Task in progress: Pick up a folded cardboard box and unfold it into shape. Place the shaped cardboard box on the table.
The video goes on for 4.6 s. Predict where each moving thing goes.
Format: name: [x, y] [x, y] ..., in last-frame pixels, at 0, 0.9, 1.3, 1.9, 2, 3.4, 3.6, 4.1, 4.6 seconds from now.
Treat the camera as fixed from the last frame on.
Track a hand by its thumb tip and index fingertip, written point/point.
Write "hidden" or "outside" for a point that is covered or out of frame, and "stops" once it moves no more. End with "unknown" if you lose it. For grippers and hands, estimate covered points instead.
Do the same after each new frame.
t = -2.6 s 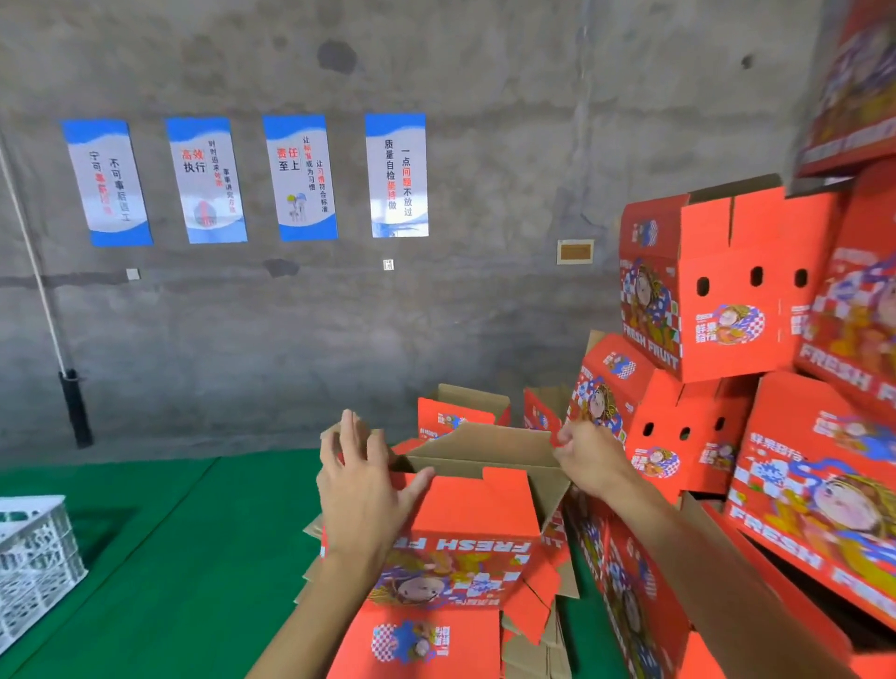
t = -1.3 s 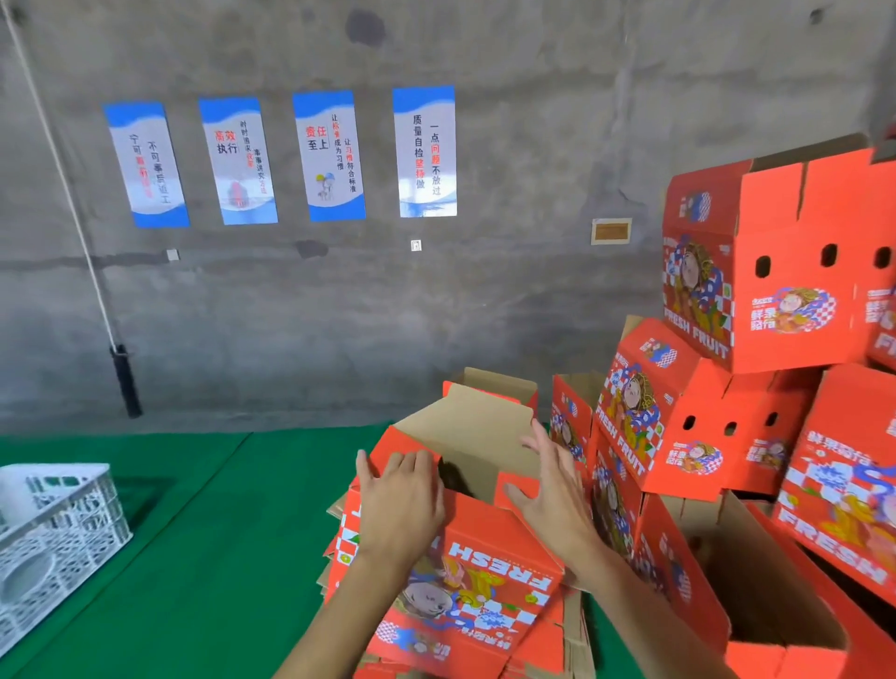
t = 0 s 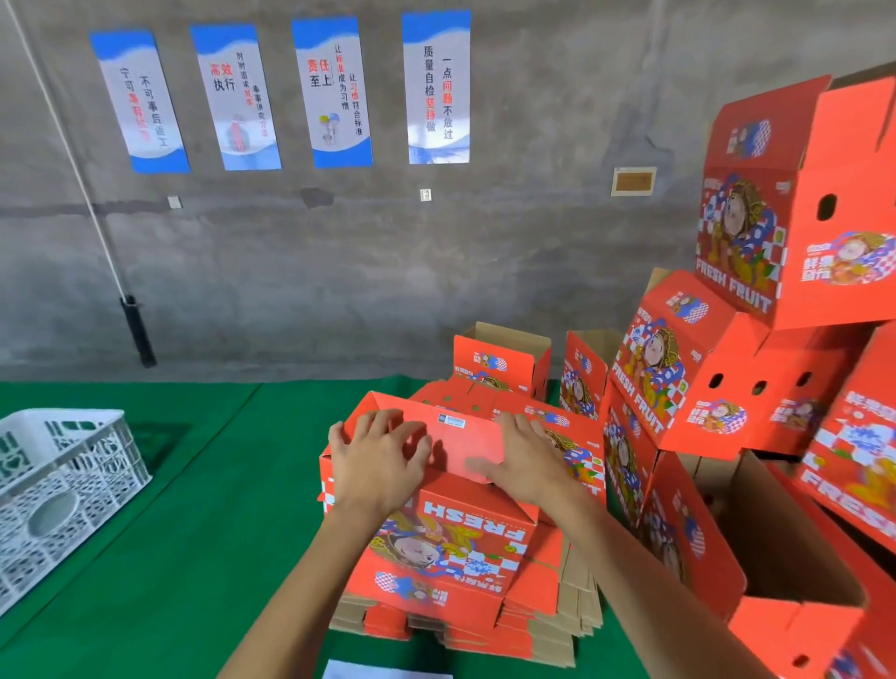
red cardboard fruit box: [434, 518] [415, 501] [408, 329] outside outside hidden outside outside outside
left hand: [426, 436]/[422, 423] [402, 430]/[347, 406] [383, 290]/[333, 255] [786, 110]/outside outside unknown
right hand: [468, 452]/[497, 419] [512, 530]/[509, 503] [549, 377]/[530, 323] [880, 29]/outside outside unknown

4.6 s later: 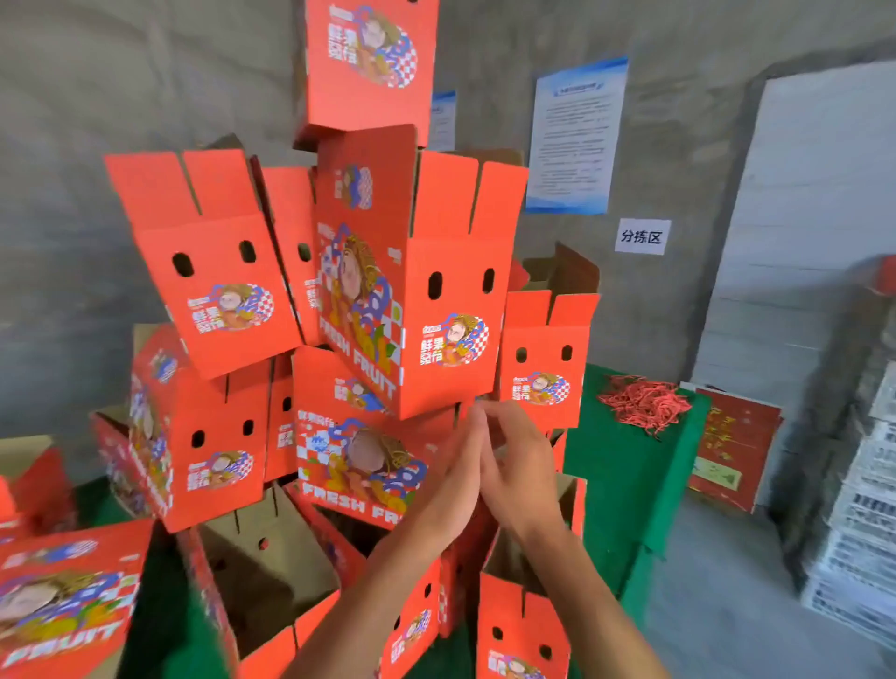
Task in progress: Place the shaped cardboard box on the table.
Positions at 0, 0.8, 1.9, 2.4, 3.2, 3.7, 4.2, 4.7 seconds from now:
red cardboard fruit box: [63, 602] [63, 602] [63, 602] outside outside outside outside outside
left hand: [477, 410]/[506, 413] outside outside outside unknown
right hand: [479, 420]/[469, 415] outside outside outside outside outside/[6, 479] outside outside

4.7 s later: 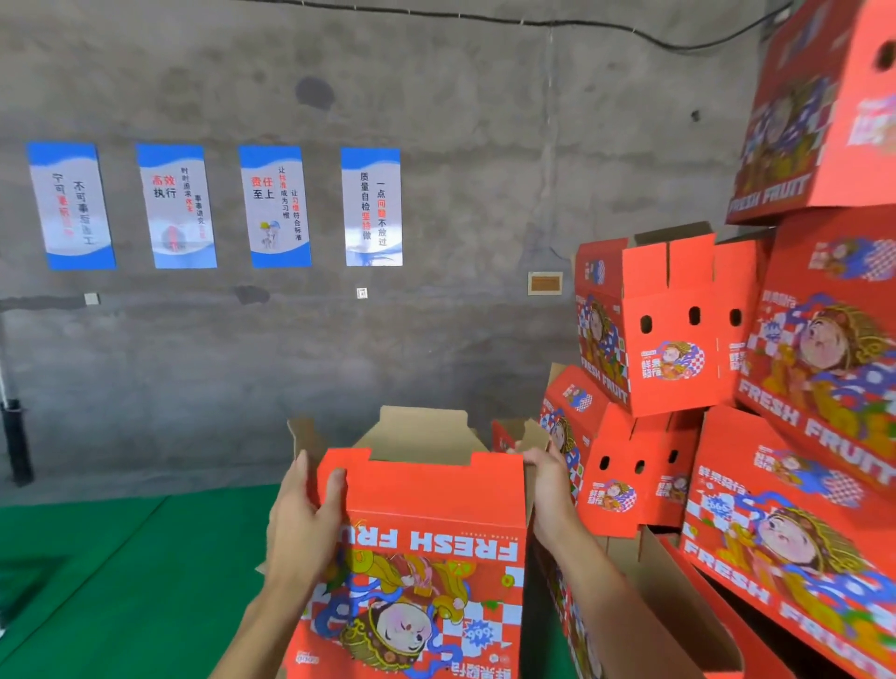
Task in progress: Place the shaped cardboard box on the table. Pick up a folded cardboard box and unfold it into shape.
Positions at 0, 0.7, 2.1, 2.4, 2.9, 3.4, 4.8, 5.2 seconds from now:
red cardboard fruit box: [417, 567] [411, 576] [398, 615] [394, 574] [470, 375] outside outside outside
left hand: [337, 469]/[327, 461] [341, 484]/[354, 478] [305, 507]/[330, 516] [295, 497]/[309, 497] [402, 436]/[390, 393] outside/[838, 278] outside outside
right hand: [516, 457]/[520, 427] [463, 479]/[473, 433] [495, 584]/[503, 621] [509, 596]/[497, 547] [568, 461]/[528, 415] outside outside outside

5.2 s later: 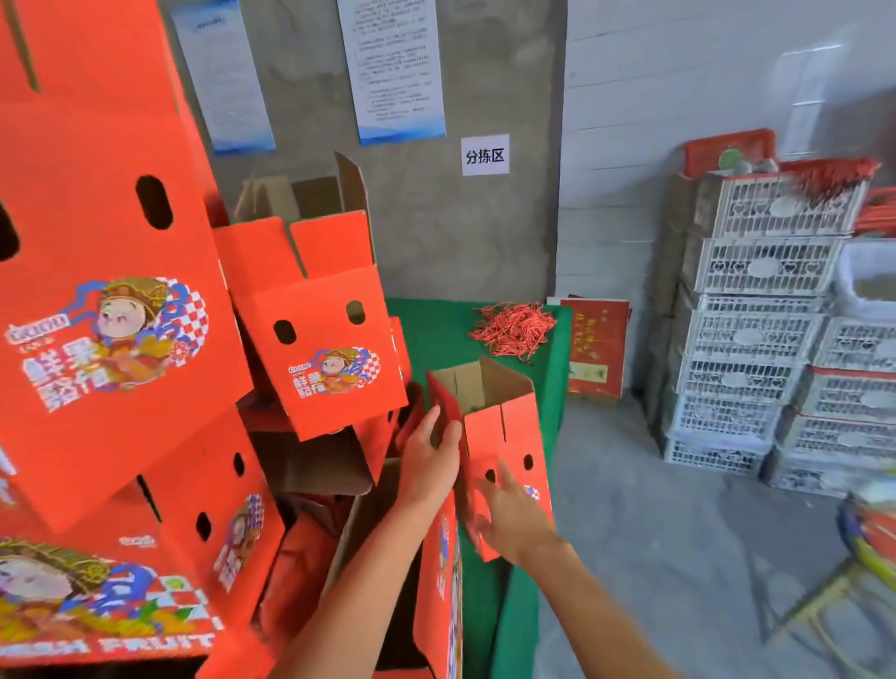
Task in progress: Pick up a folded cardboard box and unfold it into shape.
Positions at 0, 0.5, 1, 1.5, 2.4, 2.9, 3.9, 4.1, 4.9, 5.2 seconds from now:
red cardboard fruit box: [490, 455] [496, 520] stops
left hand: [456, 425]/[443, 412] [316, 530]/[333, 508] unknown
right hand: [484, 515]/[473, 474] [329, 543]/[323, 520] unknown

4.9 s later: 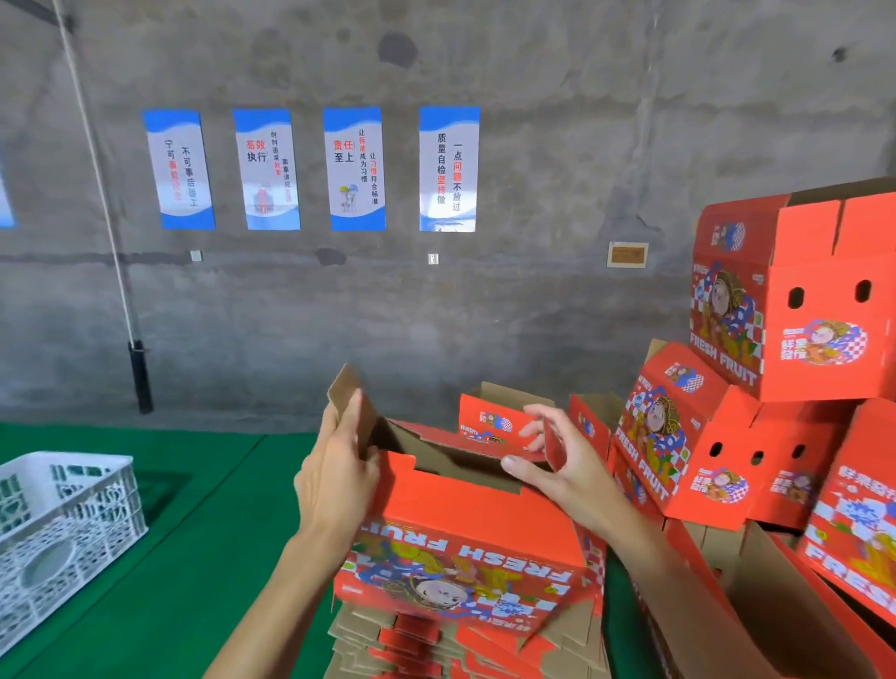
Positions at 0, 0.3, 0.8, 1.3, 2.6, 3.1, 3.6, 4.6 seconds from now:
red cardboard fruit box: [459, 532] [456, 521] [453, 534] [449, 526] [539, 339] outside hidden outside
left hand: [372, 454]/[365, 388] [372, 468]/[386, 392] [392, 438]/[397, 455] [413, 462]/[395, 424] [425, 368]/[392, 350] outside/[843, 329] unknown
right hand: [509, 457]/[522, 413] [490, 378]/[511, 396] [486, 454]/[485, 427] [469, 480]/[490, 424] [682, 380]/[640, 390] outside unknown

